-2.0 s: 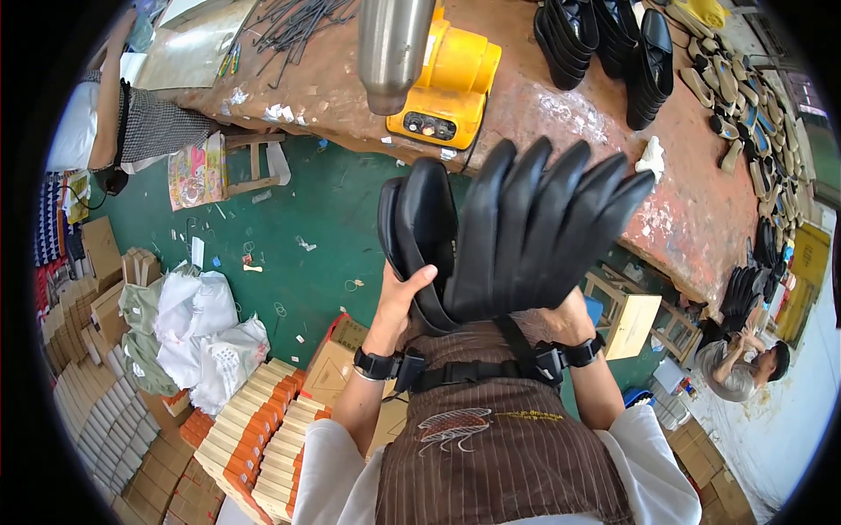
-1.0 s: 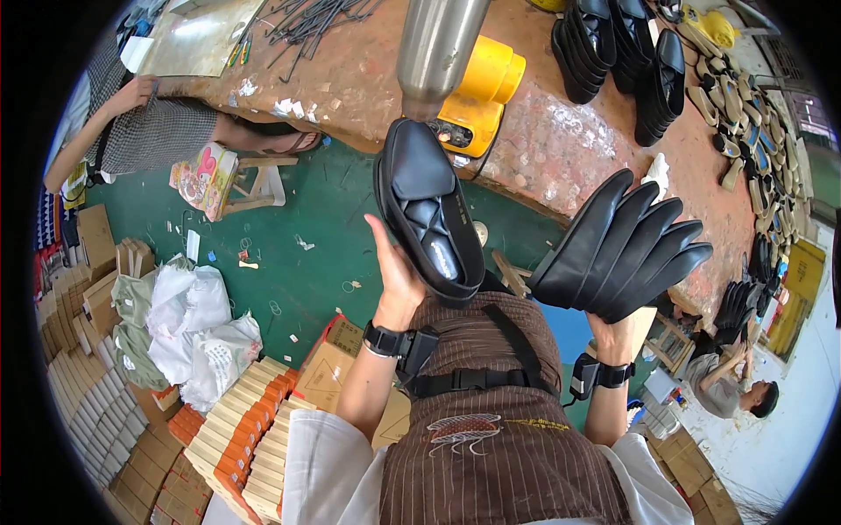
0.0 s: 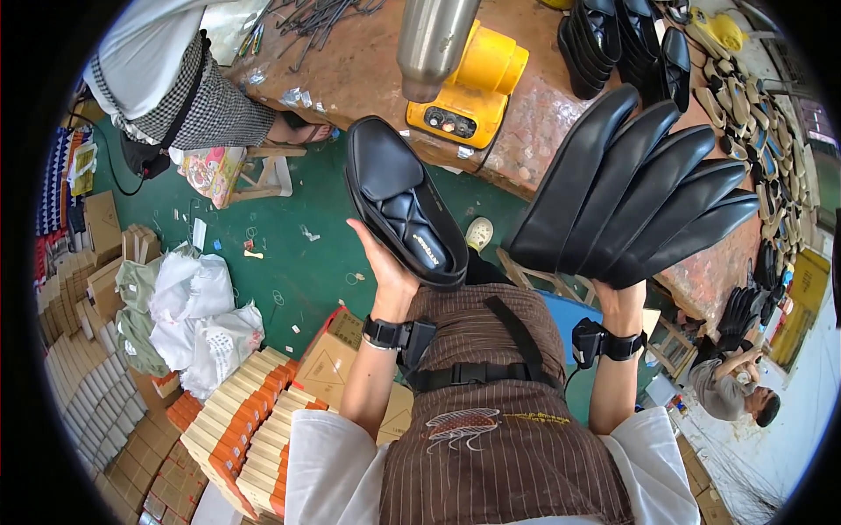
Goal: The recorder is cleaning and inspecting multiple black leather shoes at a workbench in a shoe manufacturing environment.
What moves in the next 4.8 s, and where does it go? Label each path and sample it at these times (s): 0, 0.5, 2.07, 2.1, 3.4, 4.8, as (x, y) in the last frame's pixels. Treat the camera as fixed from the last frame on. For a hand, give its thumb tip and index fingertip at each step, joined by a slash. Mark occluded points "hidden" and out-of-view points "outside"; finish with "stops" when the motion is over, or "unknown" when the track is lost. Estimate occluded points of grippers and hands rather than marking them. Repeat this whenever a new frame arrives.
stack of black loafers: (624, 190) (596, 197) (621, 245) (620, 245) (616, 182) (510, 241)
nested black loafers: (405, 203) (446, 238) (421, 207) (419, 207) (566, 160) hidden
left hand: (349, 219)/(385, 194) (401, 244)/(439, 225) (351, 198)/(444, 185) (349, 197)/(441, 184) (592, 204)/(542, 152) (490, 259)/(460, 255)
right hand: (632, 241)/(618, 226) (567, 274)/(574, 246) (627, 282)/(611, 265) (627, 282)/(611, 265) (627, 249)/(625, 218) (655, 184)/(661, 171)

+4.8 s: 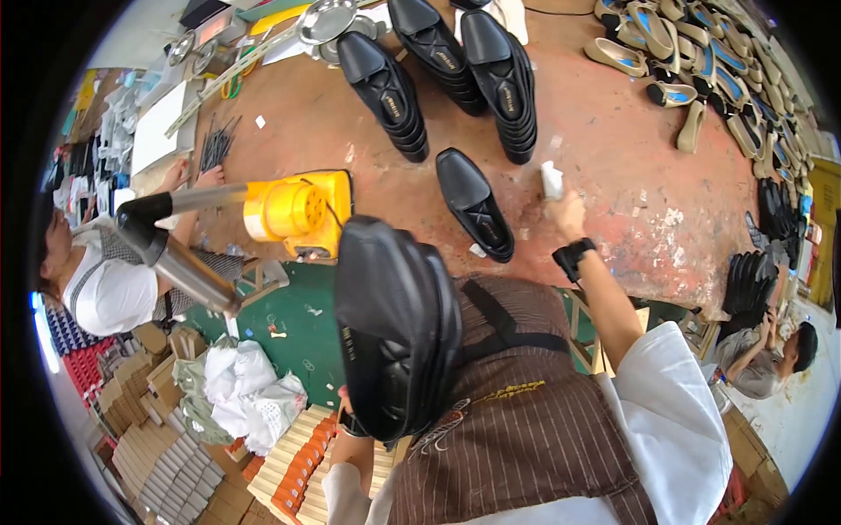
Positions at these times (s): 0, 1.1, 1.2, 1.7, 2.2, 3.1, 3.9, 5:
stack of black loafers: (394, 325) (372, 332) (371, 340) (411, 313) (418, 318) (460, 358) (475, 381) (444, 332)
white cloth: (552, 181) (388, 248) (390, 283) (345, 234) (406, 303) (470, 350) (513, 332) (481, 304)
left hand: (370, 351)/(357, 348) (367, 326)/(426, 313) (363, 334)/(423, 313) (400, 361)/(431, 324) (434, 344)/(400, 296) (461, 383)/(414, 321) (375, 346)/(459, 329) (443, 399)/(436, 347)
right hand: (552, 199)/(558, 177) (451, 236)/(404, 237) (459, 263)/(410, 264) (434, 205)/(355, 213) (455, 297)/(418, 293) (527, 333)/(487, 329) (560, 300)/(521, 308) (498, 313)/(484, 299)

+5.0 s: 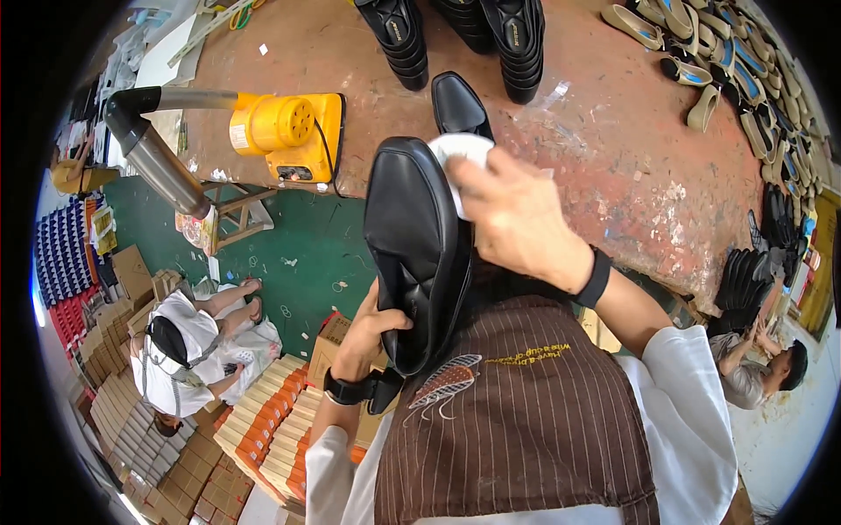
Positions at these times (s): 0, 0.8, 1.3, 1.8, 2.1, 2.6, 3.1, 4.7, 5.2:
stack of black loafers: (418, 249) (396, 267) (385, 267) (391, 251) (351, 127) (249, 62) (260, 81) stops
white cloth: (460, 164) (465, 313) (498, 204) (462, 306) (583, 133) (593, 157) stops
stack of black loafers: (398, 39) (398, 39) (398, 39) (398, 39) (398, 39) (398, 39) (381, 23) (261, 35) (261, 35)
stack of black loafers: (518, 46) (518, 46) (518, 46) (518, 46) (518, 46) (518, 46) (535, 46) outside (225, 31)
left hand: (406, 327)/(407, 269) (387, 324)/(403, 284) (375, 322)/(390, 299) (382, 304)/(383, 274) (330, 148)/(332, 139) (263, 32)/(235, 65) (386, 77)/(385, 67) (430, 13)/(432, 10) (230, 33)/(214, 59)
right hand: (481, 218)/(467, 198) (508, 326)/(488, 321) (546, 231)/(511, 203) (499, 309)/(481, 305) (583, 155)/(588, 135) (543, 84)/(574, 95) (540, 86)/(542, 72) (441, 35)/outside (532, 110)/(541, 98)

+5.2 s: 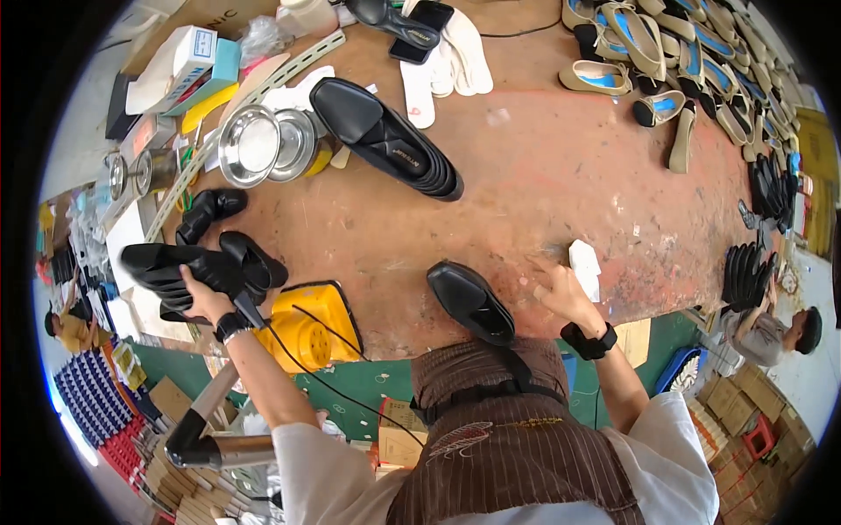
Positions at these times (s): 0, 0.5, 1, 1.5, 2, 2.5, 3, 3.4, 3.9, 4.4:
stack of black loafers: (181, 273) (189, 293) (189, 293) hidden hidden hidden hidden hidden hidden hidden
stack of black loafers: (386, 138) (395, 137) (311, 187) (190, 272) hidden hidden hidden hidden hidden (227, 266)
stack of black loafers: hidden hidden hidden hidden (741, 277) (741, 277) (741, 277) (739, 264) (727, 266) (678, 271)
stack of black loafers: hidden hidden hidden hidden (754, 287) (754, 287) (754, 287) (746, 273) (736, 275) (700, 240)
left hand: (187, 267)/(187, 288) (337, 223)/(340, 221) (353, 256)/(313, 226) (218, 265)/(183, 287) (436, 307)/(429, 291) (569, 305)/(540, 261) (735, 300)/(710, 278) (728, 283)/(719, 281) (708, 293)/(702, 273) (646, 313)/(631, 276)
right hand: (522, 282)/(526, 253) (444, 175)/(436, 166) (410, 285)/(398, 232) (550, 311)/(550, 301) (583, 374)/(585, 361) (681, 373)/(670, 363) (755, 295)/(750, 298) (740, 293)/(744, 281) (724, 302)/(721, 293) (683, 287)/(679, 267)

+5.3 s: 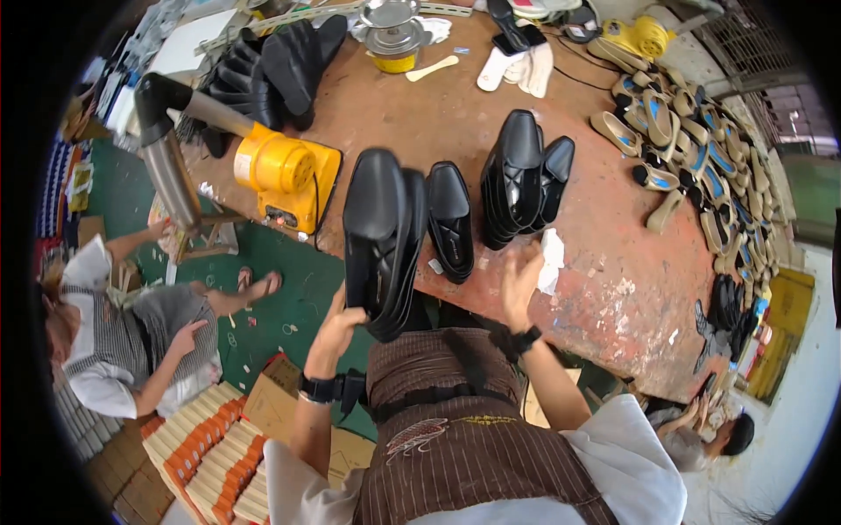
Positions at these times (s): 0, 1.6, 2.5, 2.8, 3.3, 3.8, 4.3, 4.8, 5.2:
stack of black loafers: (384, 240) (391, 293) (272, 286) (248, 273) (229, 265) (288, 267) (271, 302) (260, 344) (265, 290)
left hand: (365, 316)/(367, 269) (333, 334)/(352, 290) (228, 279)/(269, 281) (204, 263)/(248, 267) (187, 267)/(226, 264) (208, 281)/(238, 271) (225, 351)/(242, 339) (240, 369)/(255, 354) (227, 303)/(255, 298)
right hand: (508, 249)/(532, 241) (428, 367)/(453, 330) (323, 294)/(316, 286) (302, 282)/(291, 277) (288, 277)/(279, 269) (369, 280)/(348, 281) (338, 286)/(321, 294) (312, 316)/(304, 320) (316, 287)/(304, 287)

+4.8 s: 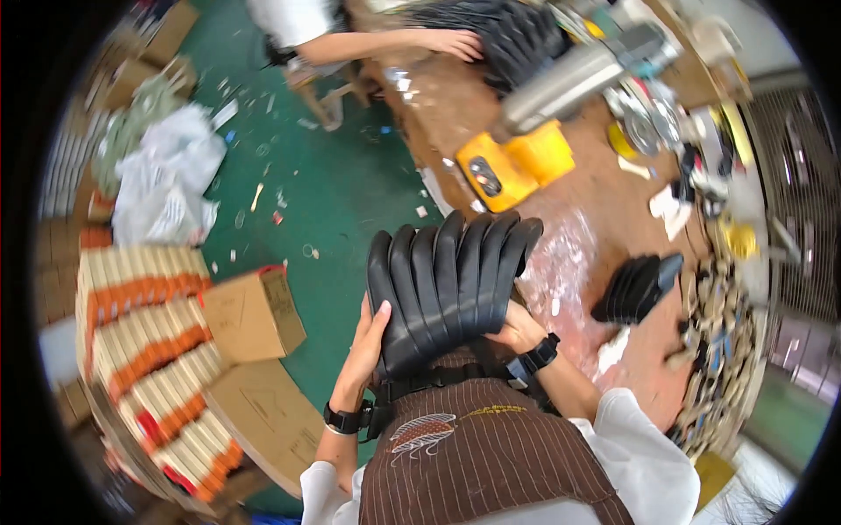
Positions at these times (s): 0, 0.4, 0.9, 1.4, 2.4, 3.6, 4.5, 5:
stack of black loafers: (447, 289) (488, 251) (453, 209) (411, 198) (395, 202) hidden (359, 210) (406, 261)
left hand: (391, 297)/(387, 284) (421, 217)/(423, 229) (393, 169)/(395, 175) (354, 197)/(346, 176) (349, 232)/(369, 214) unknown
right hand: (483, 290)/(468, 287) (510, 270)/(498, 262) (480, 232)/(468, 221) (442, 220)/(434, 215) (395, 238)/(395, 218) (559, 317)/(558, 306) (400, 255)/(431, 223) (428, 289)/(427, 247)

